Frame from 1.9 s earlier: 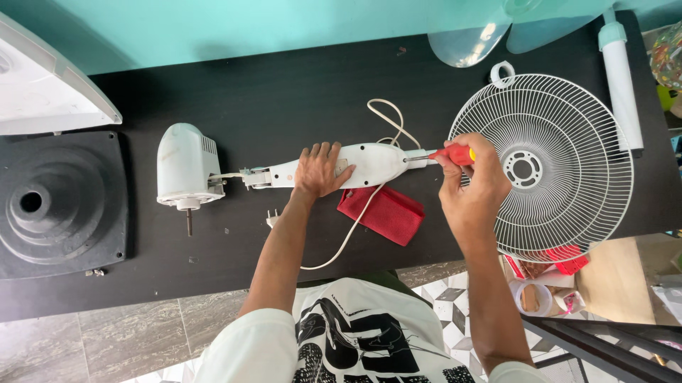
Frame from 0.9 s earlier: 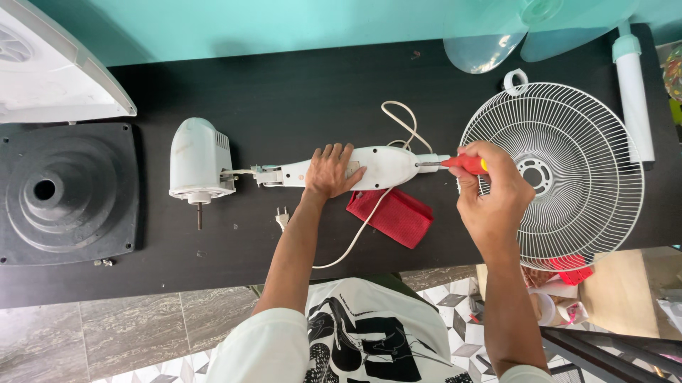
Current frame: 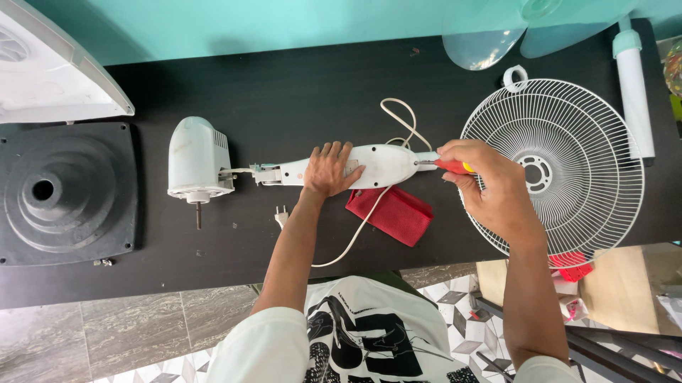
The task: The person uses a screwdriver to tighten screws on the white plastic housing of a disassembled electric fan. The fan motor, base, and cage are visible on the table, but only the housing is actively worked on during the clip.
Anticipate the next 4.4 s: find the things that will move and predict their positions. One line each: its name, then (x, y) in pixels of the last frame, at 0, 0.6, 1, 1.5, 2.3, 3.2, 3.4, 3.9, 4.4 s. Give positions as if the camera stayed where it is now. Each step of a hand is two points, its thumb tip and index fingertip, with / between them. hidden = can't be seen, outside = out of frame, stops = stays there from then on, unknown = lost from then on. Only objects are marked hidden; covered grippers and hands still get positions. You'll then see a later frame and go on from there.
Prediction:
red screwdriver with yellow cap: (449, 165) (458, 156) (469, 151) (464, 159) (472, 161) (470, 160) (466, 160) (455, 163) (471, 155)
right hand: (446, 172)/(446, 154) (454, 153)/(467, 139) (466, 142)/(490, 126) (459, 165)/(466, 142) (467, 167)/(485, 139) (465, 149)/(487, 141) (459, 163)/(479, 139) (449, 163)/(461, 151) (464, 146)/(491, 137)

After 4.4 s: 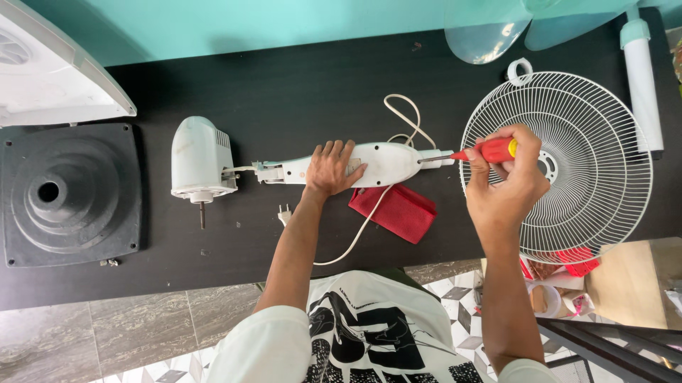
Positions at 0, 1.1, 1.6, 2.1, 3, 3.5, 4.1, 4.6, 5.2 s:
red screwdriver with yellow cap: (475, 153) (460, 160) (475, 158) (467, 157) (476, 152) (467, 152) (452, 153) (452, 147) (461, 149)
right hand: (468, 144)/(495, 134) (460, 161)/(472, 148) (476, 150)/(504, 140) (464, 160)/(479, 140) (473, 155)/(500, 126) (460, 146)/(494, 127) (443, 159)/(451, 135) (439, 144)/(454, 136) (450, 142)/(468, 136)

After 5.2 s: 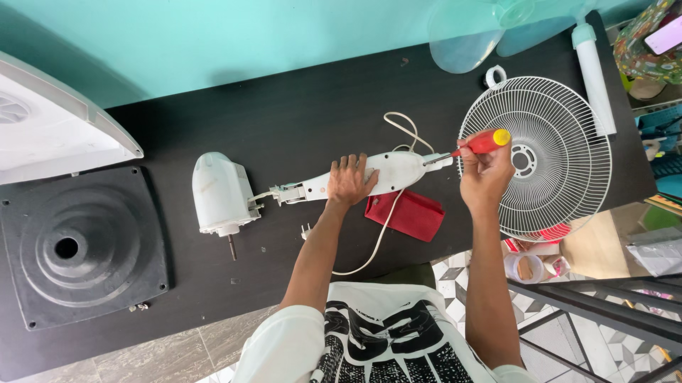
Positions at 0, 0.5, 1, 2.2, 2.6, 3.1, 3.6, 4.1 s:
red screwdriver with yellow cap: (472, 147) (474, 147) (475, 140) (466, 143) (466, 147) (460, 139) (427, 146) (323, 158)
left hand: (376, 173)/(362, 155) (376, 172)/(361, 154) (377, 171)/(362, 154) (372, 166)/(357, 149) (372, 166)/(358, 151) (373, 165)/(358, 148) (374, 137)/(366, 118) (327, 156)/(314, 131)
right hand: (462, 142)/(476, 136) (462, 144)/(474, 137) (460, 136)/(477, 128) (449, 143)/(456, 132) (447, 150)/(448, 147) (440, 142)/(447, 138) (410, 155)/(417, 142) (349, 185)/(349, 131)

